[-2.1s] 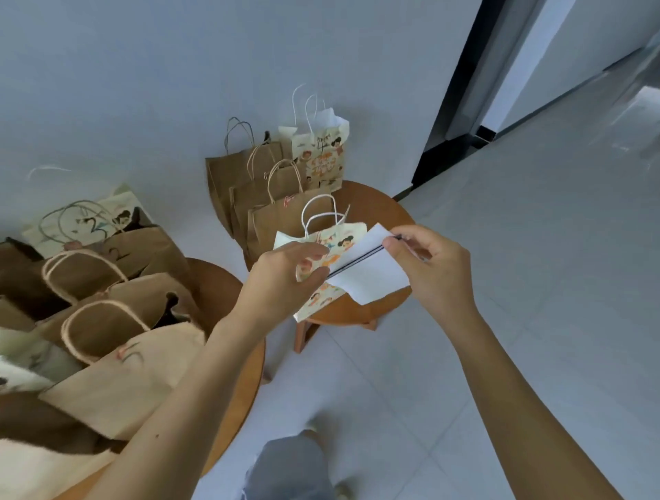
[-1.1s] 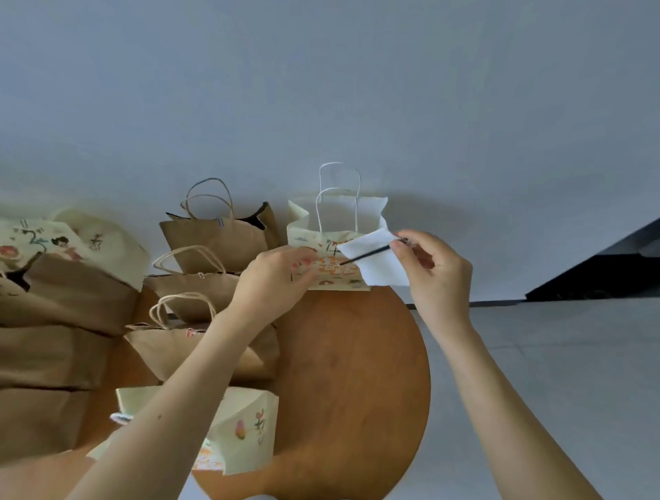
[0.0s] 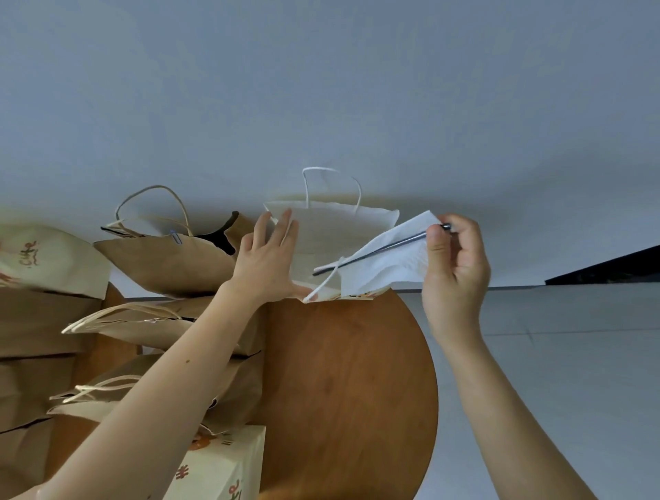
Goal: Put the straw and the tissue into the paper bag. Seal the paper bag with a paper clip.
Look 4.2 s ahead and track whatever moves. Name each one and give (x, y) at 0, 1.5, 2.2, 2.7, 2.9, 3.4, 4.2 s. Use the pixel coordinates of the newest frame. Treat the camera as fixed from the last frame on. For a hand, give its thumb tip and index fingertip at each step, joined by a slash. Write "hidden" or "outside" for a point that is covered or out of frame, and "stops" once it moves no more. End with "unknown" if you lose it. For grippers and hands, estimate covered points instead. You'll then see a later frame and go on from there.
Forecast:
cream cartoon paper bag marked 4: (330, 250) (331, 264) stops
left hand: (319, 292)/(295, 215) (301, 251)/(285, 208) (193, 326)/(208, 283) outside outside unknown
right hand: (432, 224)/(432, 223) (326, 260)/(324, 239) (242, 350)/(246, 315) outside outside unknown

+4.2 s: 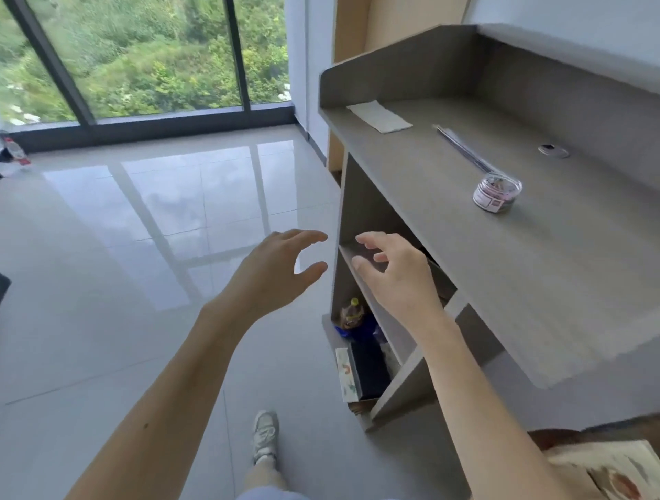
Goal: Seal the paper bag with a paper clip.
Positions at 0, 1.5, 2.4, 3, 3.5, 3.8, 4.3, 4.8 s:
pink paper clip: hidden hidden (518, 189) (514, 394) hidden hidden hidden hidden
left hand: (325, 259)/(326, 229) (480, 161)/(499, 154) (464, 158)/(482, 167) (465, 320)/(505, 341) unknown
right hand: (354, 254)/(356, 229) (498, 179)/(497, 188) (540, 186)/(526, 180) (513, 395)/(507, 368) unknown

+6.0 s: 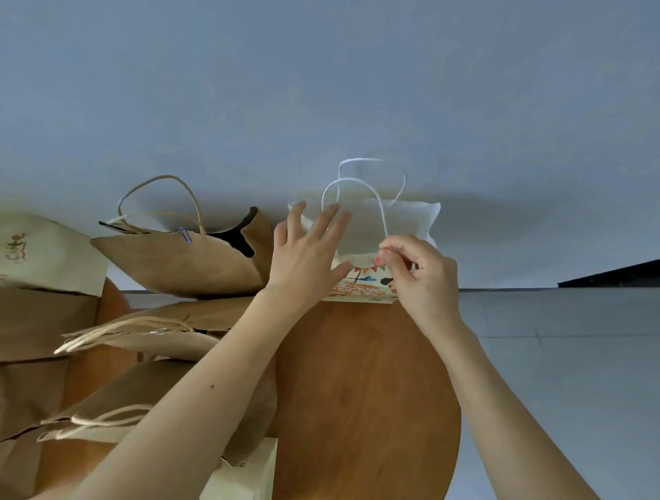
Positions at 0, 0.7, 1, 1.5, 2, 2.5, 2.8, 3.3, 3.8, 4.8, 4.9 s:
cream cartoon paper bag marked 4: (363, 253) (364, 268) (361, 270) (361, 270) (364, 271) (363, 271) (362, 271) (360, 272) (364, 270) outside outside
pink paper clip: (378, 260) (375, 258) (368, 254) (365, 248) (366, 249) (366, 252) (364, 255) (360, 251) (435, 391) stops
left hand: (346, 268)/(340, 214) (353, 250)/(347, 250) (352, 243)/(352, 249) (352, 242)/(352, 246) (357, 246)/(354, 253) (355, 246)/(355, 253) (351, 248)/(354, 255) (348, 245)/(360, 248) (334, 264)/(331, 238) (401, 473)/(417, 439) outside
right hand: (387, 244)/(377, 251) (377, 244)/(369, 246) (366, 241)/(361, 242) (364, 242)/(362, 242) (368, 242)/(366, 242) (370, 247)/(366, 246) (371, 252)/(368, 251) (368, 259)/(369, 248) (408, 262)/(406, 235) outside outside

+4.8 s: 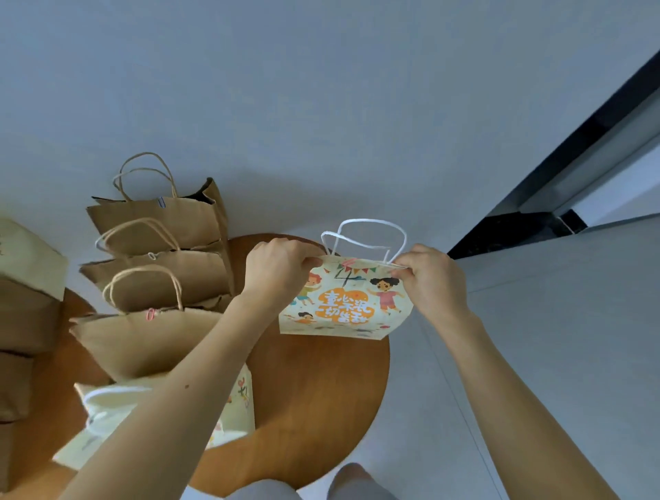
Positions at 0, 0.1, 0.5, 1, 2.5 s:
cream cartoon paper bag marked 4: (345, 300) (354, 330) outside outside (271, 212)
left hand: (319, 245)/(326, 237) (329, 271)/(336, 262) (355, 481)/(356, 451) outside (234, 200)/(243, 201)
right hand: (399, 264)/(390, 263) (411, 290)/(405, 292) (460, 458)/(450, 460) outside (307, 195)/(301, 196)

